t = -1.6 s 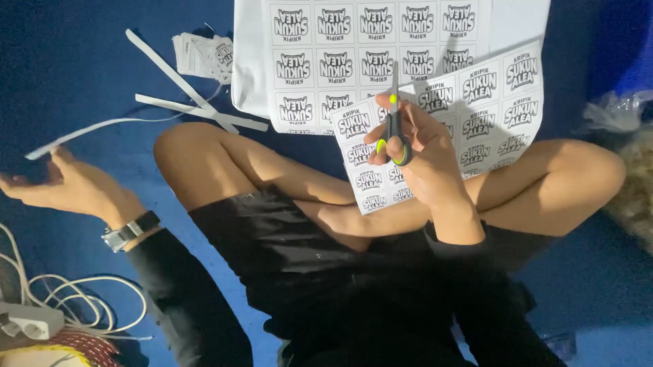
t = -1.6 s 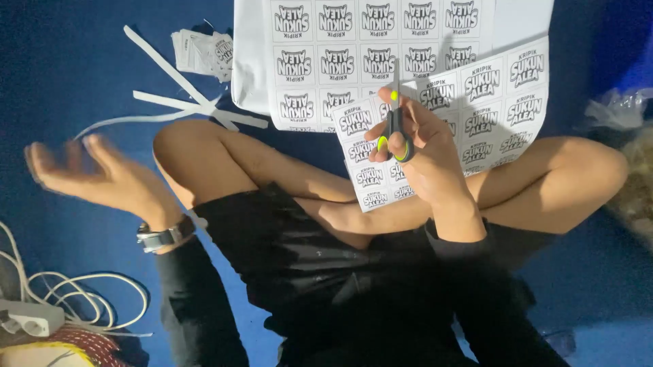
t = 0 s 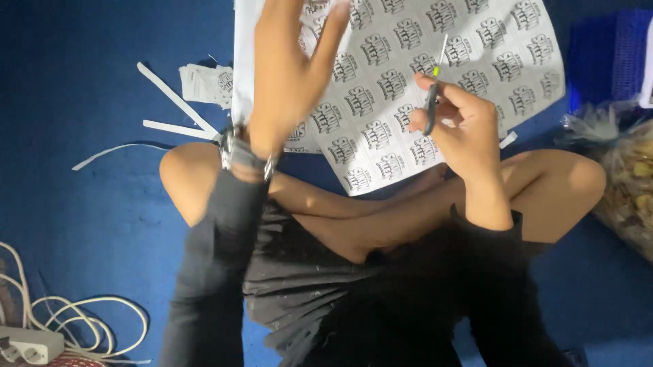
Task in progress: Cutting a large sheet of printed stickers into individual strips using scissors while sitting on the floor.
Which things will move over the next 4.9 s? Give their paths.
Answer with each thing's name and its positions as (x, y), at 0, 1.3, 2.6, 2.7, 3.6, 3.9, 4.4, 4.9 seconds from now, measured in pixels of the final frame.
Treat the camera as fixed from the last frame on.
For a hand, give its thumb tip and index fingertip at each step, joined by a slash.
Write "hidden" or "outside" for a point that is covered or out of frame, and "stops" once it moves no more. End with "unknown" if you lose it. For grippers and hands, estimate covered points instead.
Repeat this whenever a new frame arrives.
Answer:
black and green scissors: (434, 92) (398, 190) (379, 215) (380, 215) (373, 207) stops
large printed sticker sheet: hidden (410, 76) (418, 88) (419, 85) (417, 92) stops
right hand: (409, 121)/(418, 83) (396, 215)/(387, 164) (374, 245)/(367, 226) (374, 250)/(367, 227) (368, 242)/(365, 228) (369, 241)/(366, 227) (370, 243)/(368, 225) (374, 244)/(366, 225)

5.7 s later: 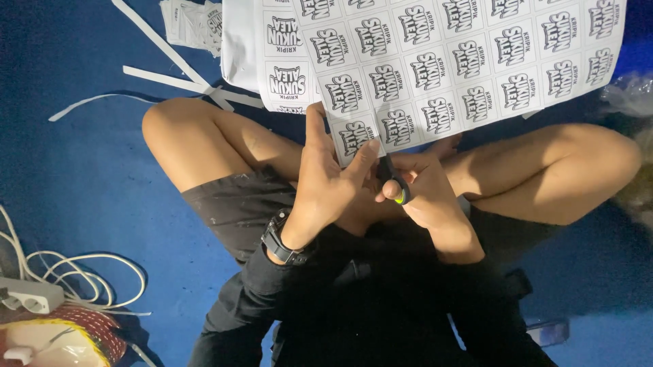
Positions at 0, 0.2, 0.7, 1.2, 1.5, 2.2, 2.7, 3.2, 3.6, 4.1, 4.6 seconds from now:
black and green scissors: (388, 168) (386, 167) (386, 170) (387, 171) (389, 169) (389, 162) (390, 159) (391, 164) (403, 230) (393, 175) (390, 171)
large printed sticker sheet: (454, 43) (454, 43) (455, 50) (452, 51) (452, 57) (451, 61) (451, 61) (450, 64) (441, 69) (444, 76) (443, 74)
left hand: (373, 143)/(344, 102) (370, 143)/(344, 105) (362, 114)/(338, 89) (362, 119)/(324, 78) (366, 125)/(311, 63) (368, 136)/(318, 74) (367, 138)/(318, 75) (359, 123)/(333, 86) (344, 120)/(325, 91) (350, 116)/(341, 96) (358, 125)/(341, 94)
right hand: (383, 191)/(374, 179) (381, 193)/(378, 171) (381, 205)/(381, 151) (376, 206)/(378, 153) (374, 205)/(385, 141) (399, 184)/(380, 138) (400, 181)/(394, 114) (389, 190)/(379, 135) (405, 268)/(397, 239) (400, 214)/(388, 192) (394, 215)/(385, 190)

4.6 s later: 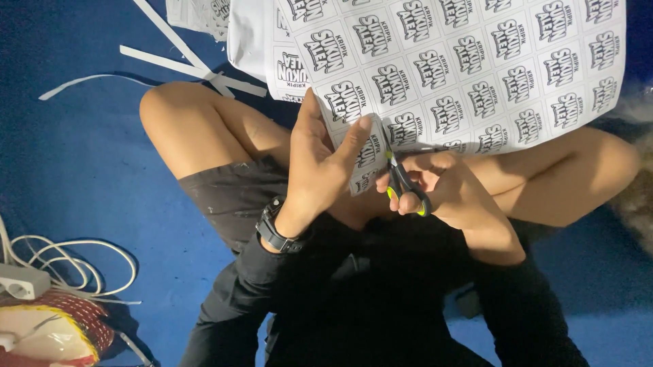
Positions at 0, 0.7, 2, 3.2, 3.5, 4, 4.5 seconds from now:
large printed sticker sheet: (457, 73) (456, 74) (465, 73) (459, 89) (461, 89) (463, 91) (467, 87)
left hand: (368, 121)/(351, 89) (367, 129)/(320, 62) (376, 136)/(328, 64) (364, 124)/(349, 83) (370, 131)/(351, 79) (373, 132)/(351, 80) (375, 133)/(354, 83)
right hand: (399, 214)/(390, 189) (394, 204)/(385, 183) (398, 195)/(388, 174) (409, 210)/(406, 205) (398, 211)/(396, 201) (393, 208)/(412, 198) (392, 202)/(411, 195)

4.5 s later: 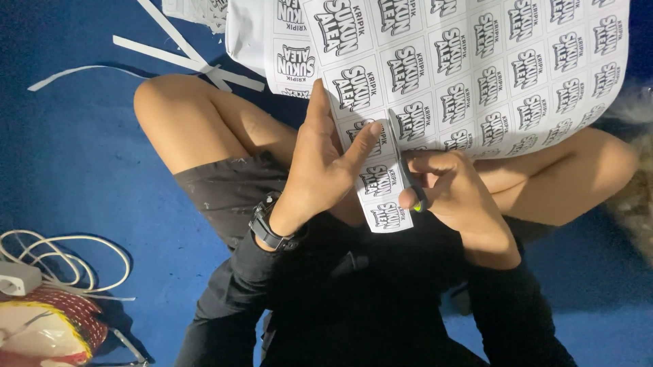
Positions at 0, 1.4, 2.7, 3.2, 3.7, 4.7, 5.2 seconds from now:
large printed sticker sheet: (471, 84) (478, 79) (475, 87) (490, 76) (491, 72) (487, 69) (486, 69)
left hand: (378, 129)/(357, 77) (381, 128)/(367, 78) (369, 117)/(358, 87) (377, 102)/(375, 103) (379, 96)/(380, 105) (374, 93)/(373, 93) (375, 86)/(375, 86)
right hand: (391, 199)/(410, 192) (395, 194)/(395, 176) (390, 203)/(415, 198) (391, 200)/(410, 189) (384, 199)/(419, 190) (384, 193)/(418, 187) (380, 191)/(410, 187)

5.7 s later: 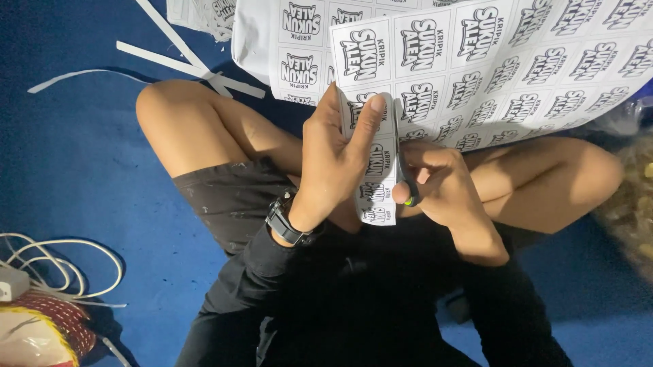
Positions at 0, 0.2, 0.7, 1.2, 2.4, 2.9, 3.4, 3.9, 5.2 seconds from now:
large printed sticker sheet: (490, 80) (491, 79) (492, 80) (490, 79) (488, 87) (497, 85) (502, 85) (503, 88) (506, 95)
right hand: (381, 196)/(412, 192) (381, 195)/(414, 193) (383, 194)/(418, 191) (382, 192)/(418, 191) (374, 195)/(401, 190) (380, 190)/(399, 186) (381, 187)/(398, 182) (377, 185)/(403, 183) (387, 188)/(394, 179)

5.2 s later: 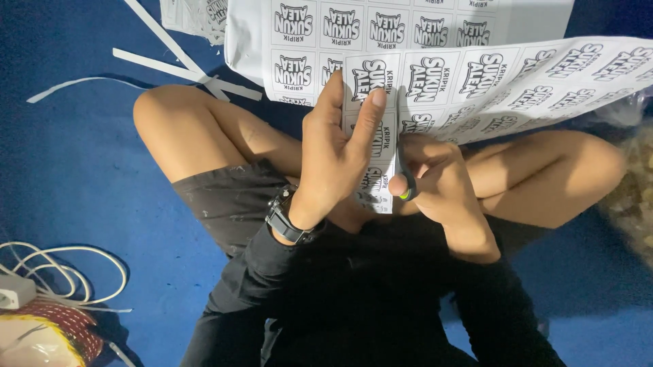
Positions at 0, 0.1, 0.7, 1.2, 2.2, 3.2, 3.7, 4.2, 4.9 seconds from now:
black and green scissors: (400, 152) (400, 150) (397, 152) (399, 152) (401, 149) (396, 146) (400, 145) (399, 144) (397, 138)
large printed sticker sheet: (502, 90) (502, 88) (498, 97) (503, 96) (507, 97) (502, 106) (506, 105) stops
left hand: (381, 98)/(374, 95) (381, 97)/(372, 100) (386, 95)/(384, 87) (387, 100)/(385, 81) (388, 106)/(386, 89) (384, 95)/(379, 95) (389, 98)/(380, 100) (388, 99)/(380, 100) (379, 93)/(375, 95)

